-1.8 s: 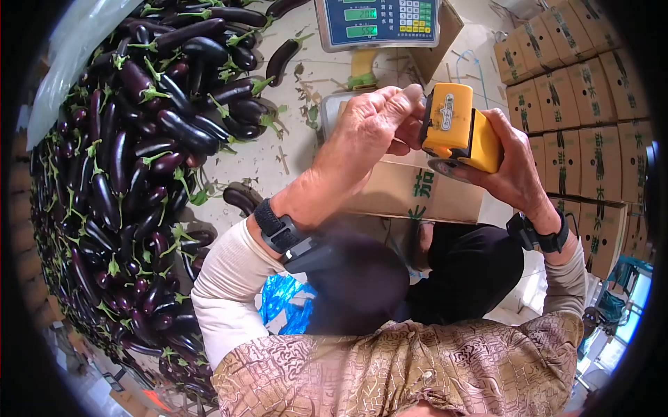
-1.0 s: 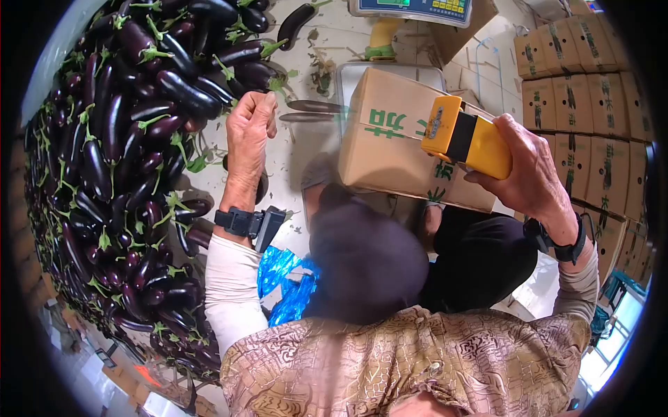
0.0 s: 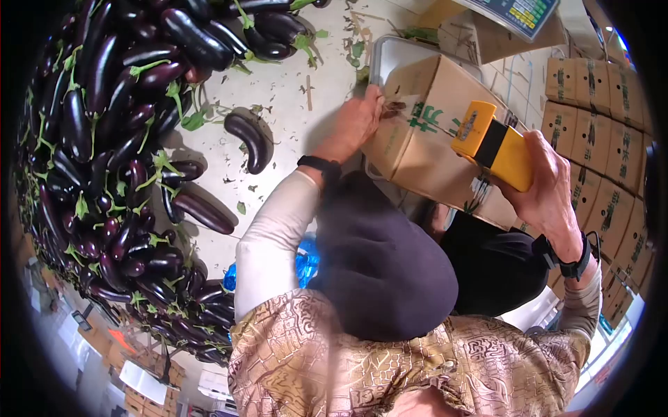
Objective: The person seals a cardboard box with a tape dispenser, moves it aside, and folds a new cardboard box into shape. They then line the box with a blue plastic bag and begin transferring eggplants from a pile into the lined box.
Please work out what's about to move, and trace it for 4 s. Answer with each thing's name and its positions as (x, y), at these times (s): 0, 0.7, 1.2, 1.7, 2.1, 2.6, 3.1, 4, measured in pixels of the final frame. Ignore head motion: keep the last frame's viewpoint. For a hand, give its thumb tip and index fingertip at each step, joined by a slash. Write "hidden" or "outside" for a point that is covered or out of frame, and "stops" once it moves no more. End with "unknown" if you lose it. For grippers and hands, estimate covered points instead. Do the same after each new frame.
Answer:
yellow tape dispenser: (491, 147) (498, 147) (501, 145) (547, 196) (542, 202) (525, 191) (504, 188) (497, 182)
left hand: (381, 100)/(374, 101) (380, 78)/(370, 67) (459, 75)/(438, 41) (447, 75)/(426, 44) (464, 78)/(440, 44) (471, 78)/(445, 43) (468, 80)/(442, 50) (463, 76)/(437, 46)
right hand: (496, 173)/(522, 148) (502, 172)/(525, 143) (503, 174)/(532, 148) (546, 217)/(568, 194) (538, 219)/(556, 200) (513, 203)/(526, 187) (493, 201)/(507, 186) (496, 192)/(506, 181)

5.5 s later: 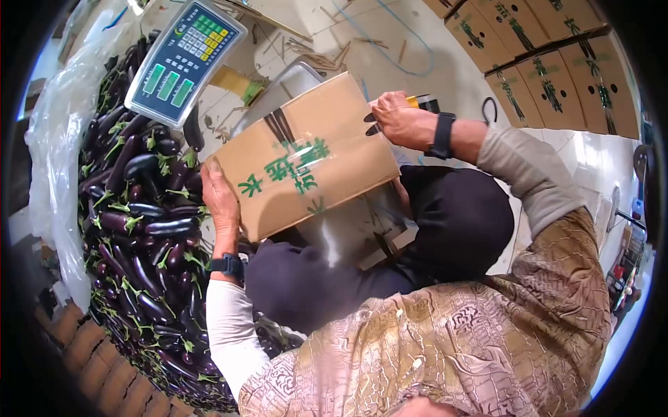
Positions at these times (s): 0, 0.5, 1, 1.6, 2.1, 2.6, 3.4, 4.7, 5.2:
yellow tape dispenser: (423, 104) (400, 100) (423, 102) stops
cardboard box with green-printed tape: (303, 156) (303, 156) (338, 134) (337, 146) (336, 136) (436, 32) hidden hidden hidden
left hand: (211, 161)/(215, 155) (212, 162)/(220, 154) (238, 127)/(260, 122) (238, 142)/(259, 138) (238, 124)/(268, 115) outside unknown
right hand: (381, 129)/(386, 121) (421, 110)/(415, 91) (403, 101)/(387, 104) (398, 96)/(382, 103) (397, 114)/(385, 113) (587, 124)/(553, 86) unknown

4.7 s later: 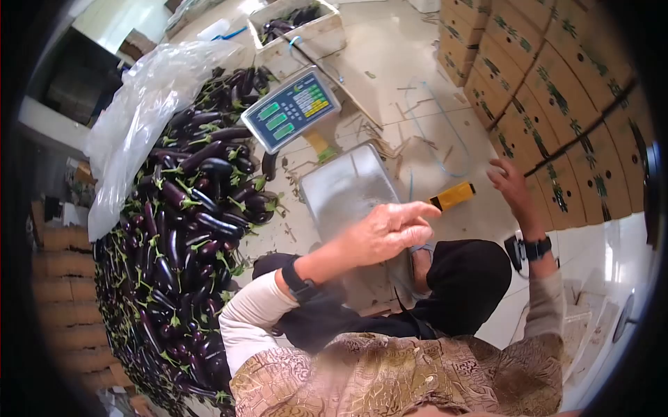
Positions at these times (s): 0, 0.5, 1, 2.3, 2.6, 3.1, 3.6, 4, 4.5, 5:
plain folding cardboard box: (339, 88) (339, 88) (368, 88) (392, 170) (446, 126) (479, 102) (412, 134) (384, 120) (363, 129) (318, 148)
blue plastic strap: (295, 43) (295, 43) (295, 43) (295, 43) (295, 43) (295, 43) (295, 43) (295, 43) (516, 182) (533, 265)
left hand: (427, 233)/(436, 216) (373, 274)/(380, 240) (360, 280)/(370, 248) (382, 217)/(393, 191) (395, 212)/(401, 172) (416, 197)/(409, 164) (378, 169)/(380, 151) (317, 194)/(318, 168) (292, 189)/(294, 168) (280, 189)/(277, 172)
right hand: (490, 171)/(490, 163) (346, 100)/(348, 79) (413, 92)/(412, 86) (471, 201)/(466, 183) (482, 206)/(487, 182) (500, 212)/(505, 185) (432, 234)/(433, 214) (526, 145)/(533, 112) (535, 168)/(530, 177) (536, 321)/(537, 320)

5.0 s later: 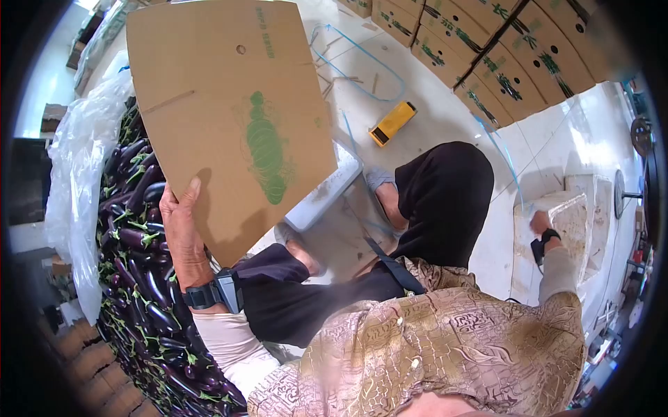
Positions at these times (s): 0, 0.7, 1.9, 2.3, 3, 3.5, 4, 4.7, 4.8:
plain folding cardboard box: (232, 125) (252, 200) (276, 181) (248, 196) (290, 198) (265, 200) stops
left hand: (196, 180)/(190, 164) (251, 228)/(249, 184) (212, 228)/(174, 170) (176, 197)/(130, 184) (212, 235)/(190, 186) (225, 236)/(198, 188) (233, 217)/(236, 182) (234, 209)/(237, 177) (233, 207)/(236, 177)
right hand: (531, 217)/(532, 216) (345, 126)/(336, 104) (317, 76)/(321, 67) (242, 131)/(233, 127) (240, 123)/(214, 123) (222, 136)/(187, 144) (213, 118)/(198, 117) (281, 182)/(252, 165) (282, 190)/(246, 176)

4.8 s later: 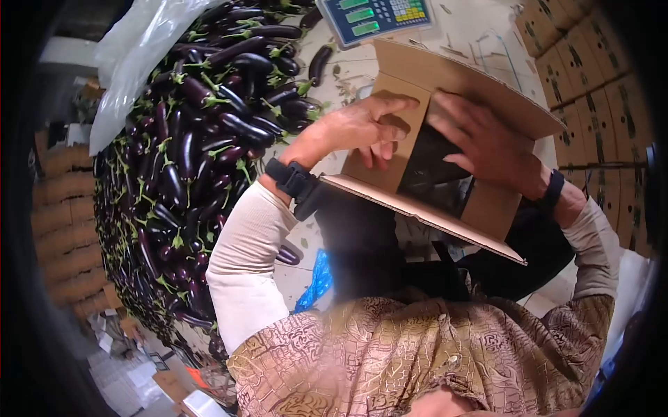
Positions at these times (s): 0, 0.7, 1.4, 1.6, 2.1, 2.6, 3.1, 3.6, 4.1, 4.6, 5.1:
yellow tape dispenser: hidden hidden (542, 161) (542, 161) (542, 161) (514, 157) (508, 168) (590, 117) (498, 93) (480, 94) (471, 87)
plain folding cardboard box: (438, 154) (439, 132) (432, 135) (433, 136) (438, 135) (423, 148) (421, 155) (432, 145) (442, 137) (451, 150) (451, 150)
left hand: (400, 134)/(409, 108) (388, 97)/(353, 54) (352, 90)/(347, 72) (374, 71)/(371, 52) (396, 74)/(395, 66) (396, 75)/(397, 68) (397, 75)/(396, 67) (395, 76)/(396, 65) (391, 75)/(385, 56) (438, 85)/(442, 72) (423, 72)/(422, 86)
right hand: (452, 155)/(437, 117) (464, 134)/(446, 115) (474, 178)/(479, 119) (473, 180)/(477, 118) (550, 118)/(548, 106) (523, 173)/(519, 151) (509, 181)/(513, 169) (574, 143)/(585, 111) (496, 139)/(504, 85) (486, 139)/(494, 85) (479, 131)/(491, 83)

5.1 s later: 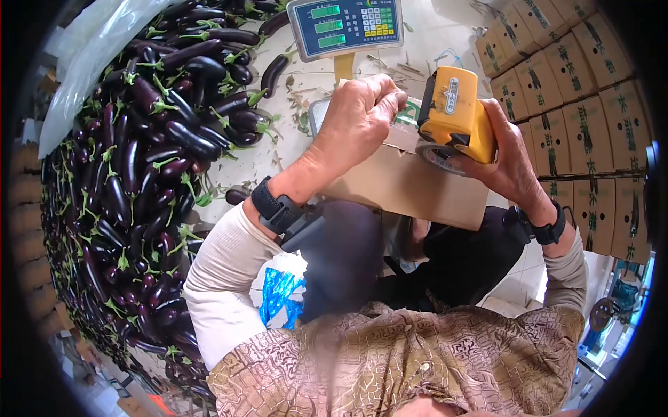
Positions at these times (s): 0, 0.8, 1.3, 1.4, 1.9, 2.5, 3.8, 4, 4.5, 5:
yellow tape dispenser: (456, 118) (400, 129) (382, 129) (383, 127) (373, 131) (381, 128) (409, 128) (456, 144) (521, 191) (497, 185)
plain folding cardboard box: (407, 172) (407, 172) (407, 172) (407, 172) (407, 172) (407, 172) (396, 171) (400, 166) (413, 159) (420, 160)
left hand: (401, 95)/(397, 109) (259, 108)/(262, 120) (289, 119)/(291, 125) (301, 122)/(302, 128) (328, 133)/(324, 133) (340, 112)/(340, 101) (373, 94)/(354, 70) (364, 90)/(351, 72) (363, 87)/(354, 67) (365, 88)/(360, 68)
right hand: (451, 157)/(467, 111) (432, 164)/(440, 117) (422, 156)/(429, 118) (424, 156)/(430, 117) (419, 156)/(419, 116) (419, 157)/(421, 116) (436, 155)/(439, 115) (474, 167)/(476, 132) (516, 210)/(532, 184) (486, 203)/(498, 177)

